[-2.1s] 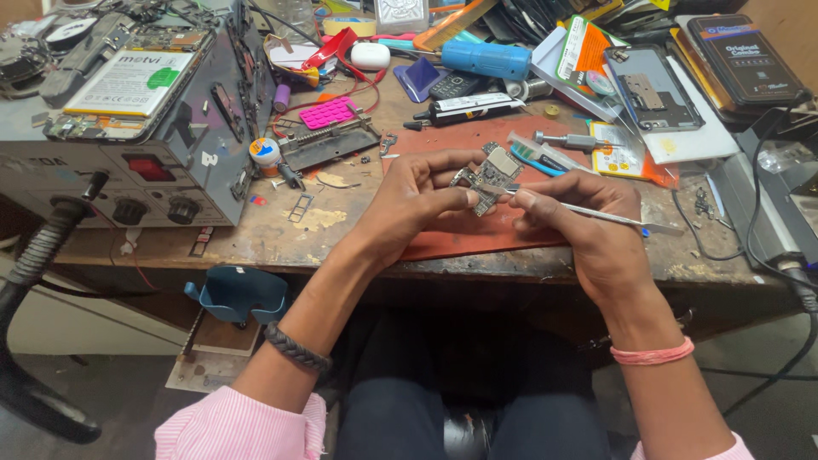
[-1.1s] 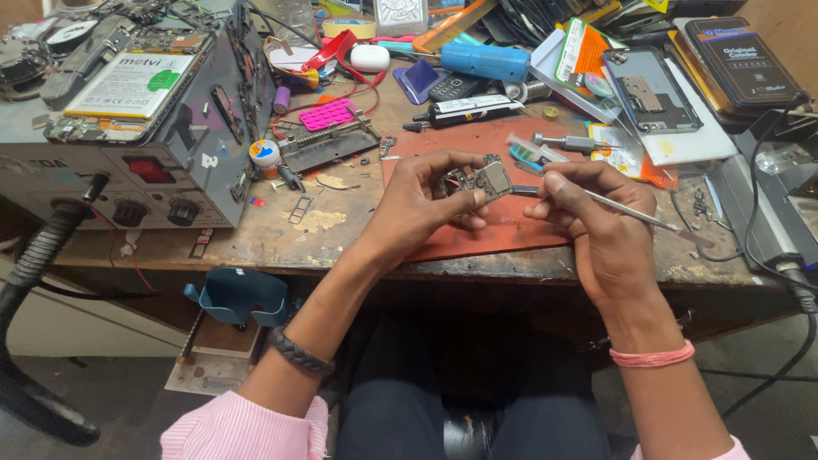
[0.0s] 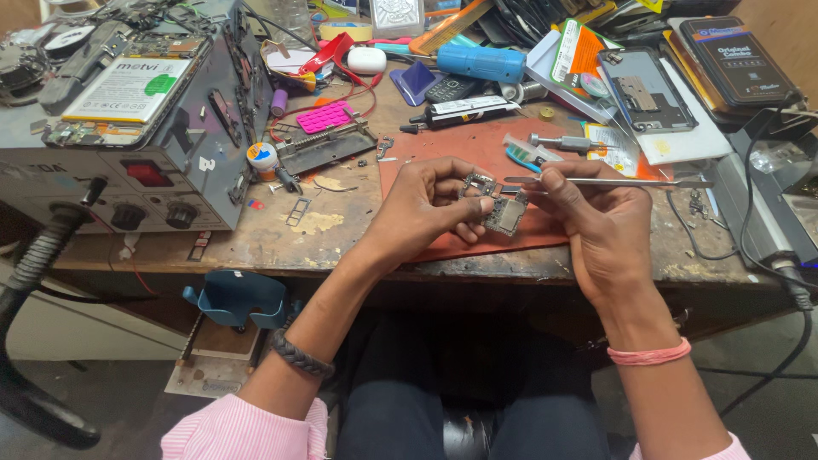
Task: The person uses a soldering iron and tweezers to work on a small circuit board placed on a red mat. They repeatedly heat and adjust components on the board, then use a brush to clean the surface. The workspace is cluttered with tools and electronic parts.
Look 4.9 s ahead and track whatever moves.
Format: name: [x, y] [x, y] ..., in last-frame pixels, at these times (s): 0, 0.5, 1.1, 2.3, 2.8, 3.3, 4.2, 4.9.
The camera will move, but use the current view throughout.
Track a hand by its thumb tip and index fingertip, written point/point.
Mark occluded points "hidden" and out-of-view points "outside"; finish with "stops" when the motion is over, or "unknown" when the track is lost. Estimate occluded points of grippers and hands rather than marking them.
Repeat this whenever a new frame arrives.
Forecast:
small phone circuit board: [496, 203] [492, 198] [490, 201] [488, 204] [482, 195] [482, 190] stops
thin metal scalpel tool: [606, 183] [606, 182] [602, 184] [596, 187] [610, 181] [618, 184] [621, 177] [593, 198]
left hand: [489, 203]/[488, 185] [489, 209]/[486, 183] [492, 209]/[494, 190] [497, 199]/[494, 201] [493, 196]/[490, 191] [490, 204]/[492, 178] [484, 198]/[492, 171] [466, 174]/[483, 162]
right hand: [549, 178]/[549, 167] [544, 182]/[549, 168] [537, 189]/[539, 180] [531, 193]/[532, 183] [560, 173]/[550, 171] [551, 179]/[546, 165] [558, 173]/[553, 168] [521, 200]/[519, 189]

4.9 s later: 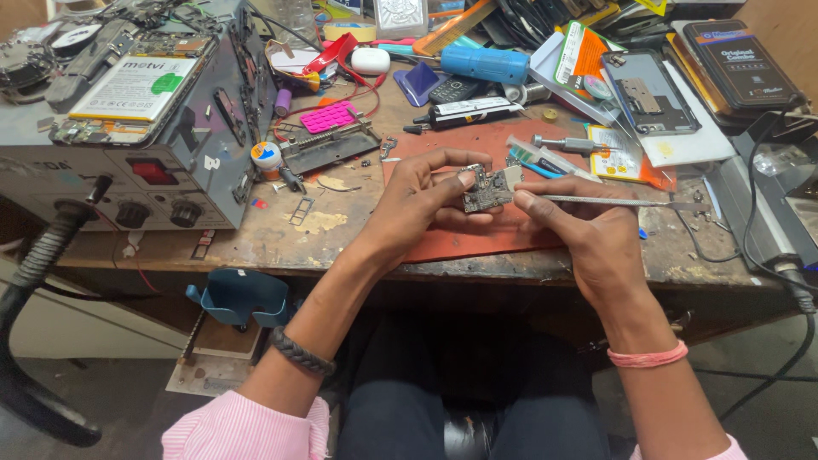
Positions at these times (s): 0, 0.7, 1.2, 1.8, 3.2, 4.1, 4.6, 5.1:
small phone circuit board: [489, 188] [492, 189] [495, 187] [492, 189] [491, 187] [477, 182] [471, 197] [460, 200]
thin metal scalpel tool: [598, 201] [592, 200] [599, 201] [596, 199] [613, 204] [655, 195] [651, 187] [555, 166]
left hand: [471, 175]/[488, 163] [472, 180]/[490, 169] [474, 178]/[493, 163] [472, 176]/[488, 164] [471, 175]/[488, 163] [460, 178]/[459, 170] [449, 178]/[457, 167] [443, 175]/[442, 176]
right hand: [526, 202]/[524, 190] [513, 204]/[512, 192] [514, 205]/[513, 194] [518, 202]/[521, 192] [518, 200]/[520, 188] [553, 178]/[556, 167] [576, 164]/[557, 177] [534, 178]/[548, 192]

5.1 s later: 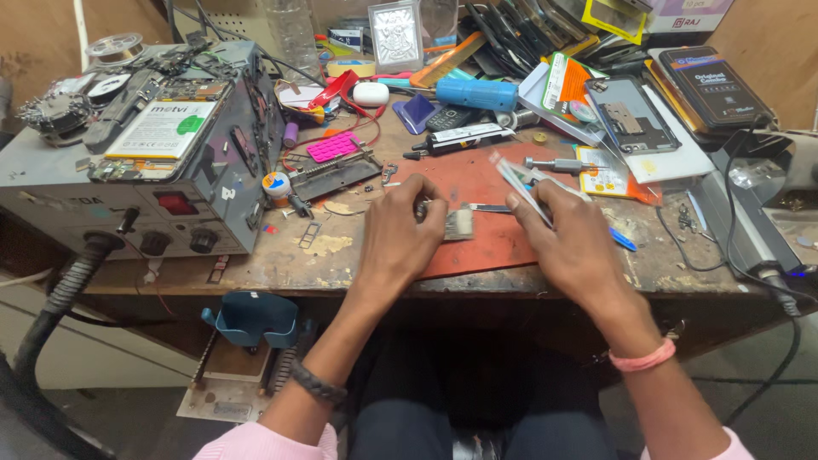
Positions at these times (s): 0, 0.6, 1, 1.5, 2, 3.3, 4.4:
small phone circuit board: [451, 224] [449, 228] [453, 229] [454, 228] [460, 224] [466, 224] [470, 224]
blue toothbrush: [569, 208] [569, 208] [569, 208] [555, 198] [554, 163] [499, 227] [509, 249]
left hand: [434, 201]/[433, 202] [428, 204]/[427, 204] [447, 213]/[438, 206] [461, 240]/[445, 207] [460, 242]/[451, 211] [461, 241]/[449, 211] [461, 238]/[448, 179]
right hand: [519, 200]/[534, 212] [533, 201]/[540, 184] [571, 195]/[579, 185] [560, 188]/[574, 170] [561, 169]/[570, 159] [509, 245]/[507, 217] [508, 260]/[517, 242]

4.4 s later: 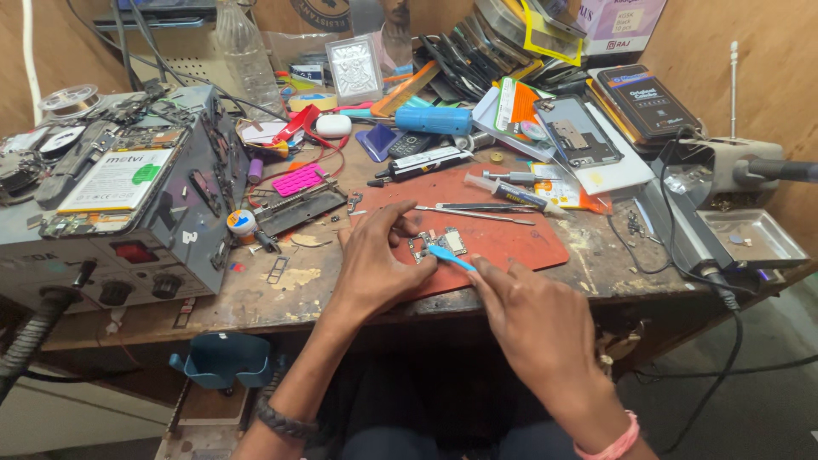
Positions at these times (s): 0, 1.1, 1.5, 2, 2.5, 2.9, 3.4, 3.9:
blue toothbrush: [470, 268] [457, 257] [466, 253] [465, 255] [463, 265] [468, 275] [480, 275] [496, 282]
right hand: [473, 278]/[481, 259] [459, 271]/[469, 247] [468, 268]/[478, 245] [470, 270]/[478, 247] [467, 283]/[475, 258] [473, 288]/[484, 265] [482, 290]/[491, 264] [504, 299]/[512, 278]

